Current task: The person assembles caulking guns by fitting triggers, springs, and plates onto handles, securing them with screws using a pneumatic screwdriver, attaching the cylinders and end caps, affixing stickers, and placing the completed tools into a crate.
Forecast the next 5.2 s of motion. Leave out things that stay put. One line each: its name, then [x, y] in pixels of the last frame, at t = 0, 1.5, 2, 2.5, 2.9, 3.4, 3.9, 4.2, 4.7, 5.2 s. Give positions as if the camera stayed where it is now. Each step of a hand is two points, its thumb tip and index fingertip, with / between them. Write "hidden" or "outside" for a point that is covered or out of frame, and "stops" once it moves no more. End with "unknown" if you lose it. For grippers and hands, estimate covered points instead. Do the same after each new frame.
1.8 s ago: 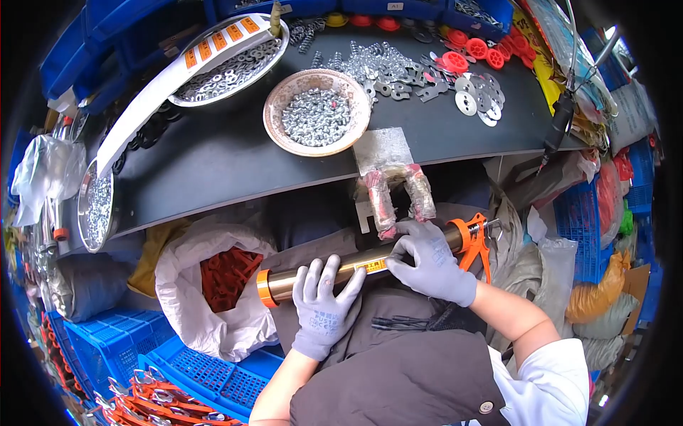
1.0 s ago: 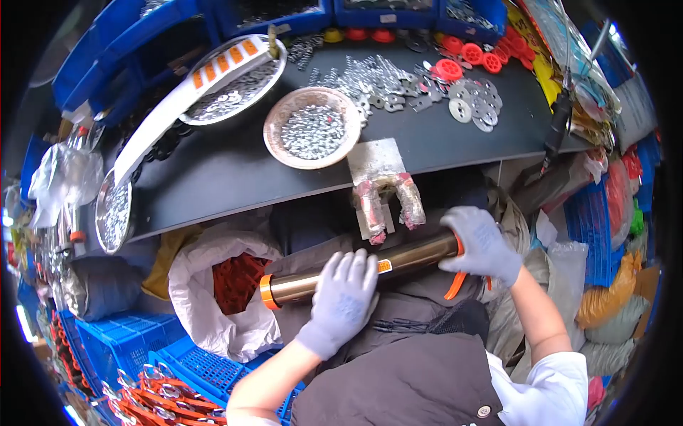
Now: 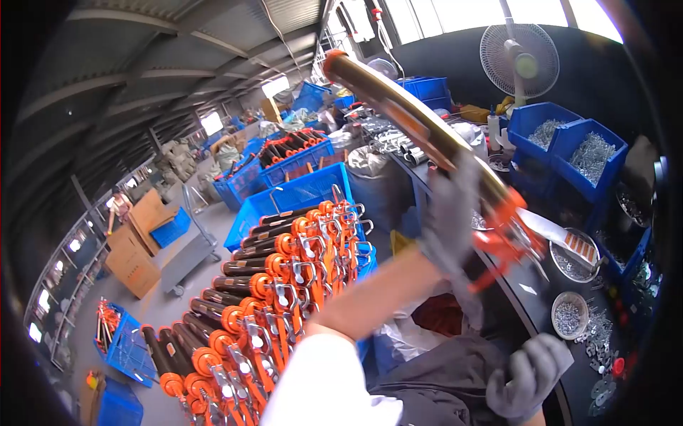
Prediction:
bronze caulking gun with orange ends: [438, 144] [289, 205] [306, 202] [321, 199] [324, 198] [319, 202] stops
left hand: [465, 151]/[480, 167] [296, 192]/[297, 195] [316, 181]/[312, 188] [340, 182]/[322, 183] [350, 181]/[336, 192] [351, 179]/[332, 186] [340, 164]/[329, 170] [335, 152]/[326, 161] [275, 169]/[269, 173] [301, 164]/[294, 166]
right hand: [510, 363]/[525, 345] [474, 373]/[477, 367] [479, 373]/[483, 367] [480, 376]/[483, 371] [471, 382]/[475, 375] [468, 376]/[471, 372] [465, 375]/[469, 372] [467, 376]/[469, 375] [472, 376]/[473, 376] [472, 379]/[475, 377]

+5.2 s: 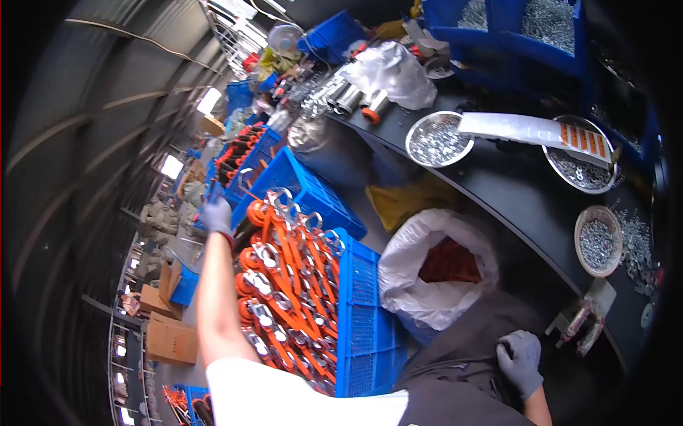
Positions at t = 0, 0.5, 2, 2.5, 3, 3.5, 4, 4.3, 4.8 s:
orange caulking gun handle: hidden hidden [565, 289] [578, 219] [625, 184] hidden hidden hidden hidden
left hand: [222, 192]/[220, 196] [467, 264]/[463, 263] [566, 324]/[584, 280] [561, 221]/[582, 215] [622, 197]/[622, 174] unknown
right hand: [500, 348]/[503, 345] [613, 350]/[617, 339] [578, 319]/[585, 309] [630, 178]/[634, 184] [630, 174]/[632, 180] unknown

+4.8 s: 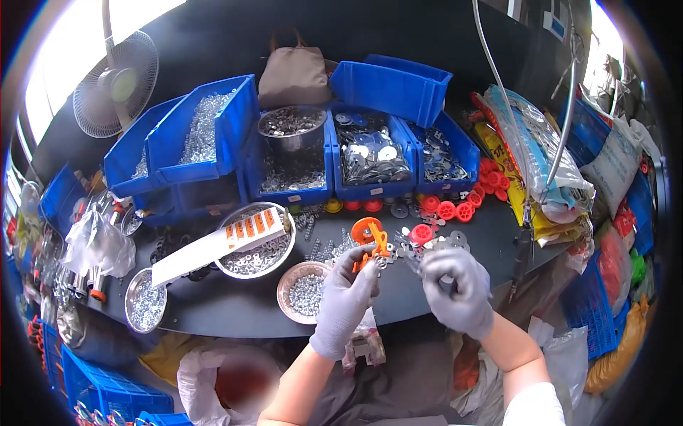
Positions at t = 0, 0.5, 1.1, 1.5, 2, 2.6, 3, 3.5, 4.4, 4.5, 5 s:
orange caulking gun handle: [370, 245] [381, 258] [344, 214] [312, 225] [325, 268] [444, 290] [426, 281] [428, 295] [414, 272] [403, 267] [285, 302]
flat metal release plate: [444, 279] [400, 289] [349, 222] [315, 223] [311, 272] [429, 315] hidden hidden hidden hidden [295, 302]
long steel plunger rod: hidden hidden hidden hidden hidden hidden hidden hidden [573, 286] [567, 279] [415, 319]
left hand: [374, 262]/[376, 248] [384, 278]/[383, 262] [339, 229]/[349, 221] [317, 243]/[321, 215] [311, 289]/[326, 261] [434, 322]/[429, 296] [423, 311]/[434, 281] [426, 322]/[437, 298] [429, 306]/[425, 271] [414, 299]/[403, 265] [298, 324]/[294, 287]
right hand: [422, 278]/[424, 272] [409, 319]/[413, 319] [357, 264]/[350, 250] [342, 247]/[330, 237] [375, 277]/[380, 274] [452, 303]/[454, 292] [541, 255]/[545, 246] [582, 206]/[581, 205] [566, 327]/[559, 326] [568, 323]/[562, 309] [489, 372]/[471, 361]

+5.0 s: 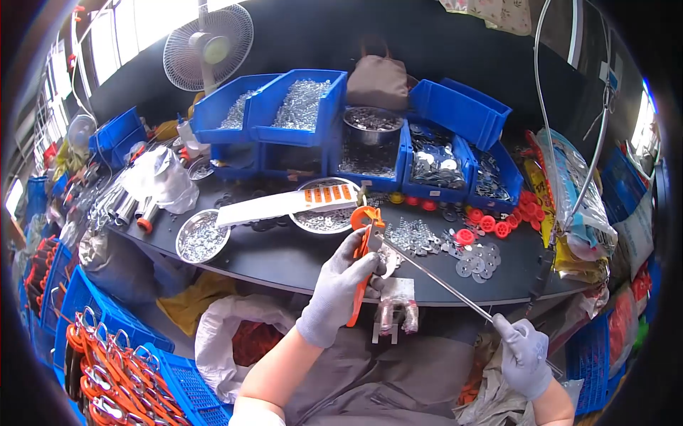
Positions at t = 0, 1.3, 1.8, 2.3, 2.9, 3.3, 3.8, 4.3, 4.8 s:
orange caulking gun handle: [367, 241] [383, 228] [366, 360] [381, 337] [400, 317] stops
flat metal release plate: [376, 242] [404, 236] hidden hidden hidden hidden hidden hidden hidden
long steel plunger rod: [454, 290] [444, 300] [402, 338] [393, 325] [402, 320] stops
small steel coil spring: hidden hidden hidden hidden hidden [403, 223] [398, 221] [415, 261] [408, 316]
small steel coil spring: hidden hidden hidden hidden hidden hidden hidden [407, 280] [439, 259]
orange plastic ring cap: hidden hidden hidden hidden hidden hidden [486, 331] [446, 271] [437, 288]
left hand: [377, 256]/[374, 233] [404, 272]/[403, 230] [377, 387]/[409, 364] [376, 359]/[386, 349] [405, 248]/[399, 237] [402, 228]/[402, 221] [398, 226]/[399, 218] [412, 263]/[415, 252] [403, 318]/[412, 307]
right hand: [506, 342]/[496, 319] [462, 328]/[449, 305] [417, 339]/[419, 339] [433, 353]/[434, 346] [437, 389]/[441, 386] [448, 396]/[448, 395] [496, 323]/[497, 313] [425, 270]/[418, 268] [447, 265]/[454, 256]

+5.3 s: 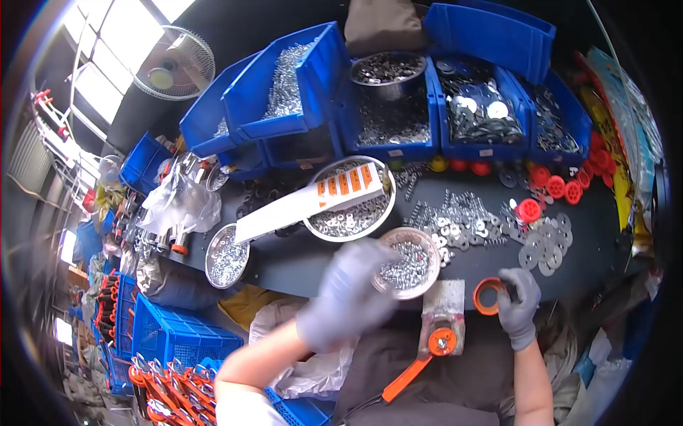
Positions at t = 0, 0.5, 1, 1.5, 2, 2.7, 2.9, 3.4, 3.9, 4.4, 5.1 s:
left hand: [387, 282]/[393, 255] [328, 132]/[320, 126] [318, 124]/[310, 120] [332, 131]/[322, 128] [330, 137]/[320, 133] [330, 146]/[317, 136] unknown
right hand: [501, 294]/[505, 276] [493, 299]/[502, 279] [492, 286]/[499, 271] [494, 291]/[501, 275] [493, 286]/[499, 272] [491, 283]/[497, 271] [491, 283]/[497, 271] [498, 292]/[502, 275] [495, 287]/[499, 272] [494, 283]/[497, 271] [481, 305]/[506, 270]

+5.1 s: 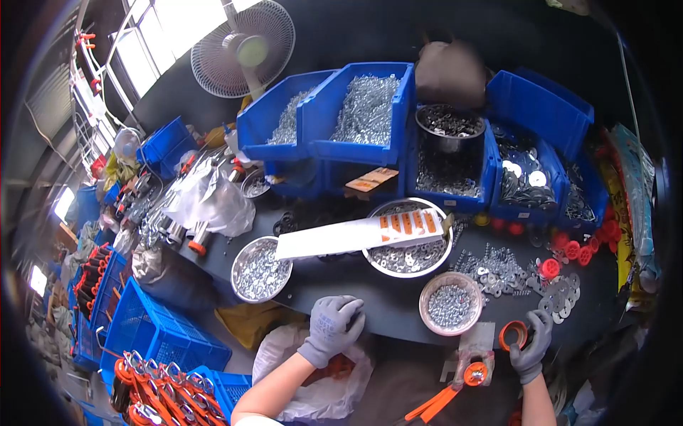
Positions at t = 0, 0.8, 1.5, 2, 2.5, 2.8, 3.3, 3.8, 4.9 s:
orange plastic ring cap: [513, 335] [508, 337] [512, 329] [512, 329] [513, 328] [512, 329] [522, 342] [485, 375] [476, 373]
black plastic disc: hidden hidden [467, 369] [480, 372] [485, 363] [481, 372] [477, 372] [479, 376] hidden
left hand: [361, 312]/[360, 300] [348, 295]/[344, 288] [463, 358]/[469, 354] [474, 386]/[491, 354] [476, 361]/[493, 348] [478, 365]/[490, 355] [468, 388]/[489, 356] [472, 393]/[492, 349] [474, 391]/[490, 349]
right hand: [510, 343]/[531, 315] [499, 352]/[516, 330] [505, 346]/[512, 334] [504, 346]/[512, 334] [504, 346]/[512, 335] [505, 345]/[512, 335] [519, 361]/[523, 353] [486, 397]/[490, 391] [486, 386]/[487, 378]

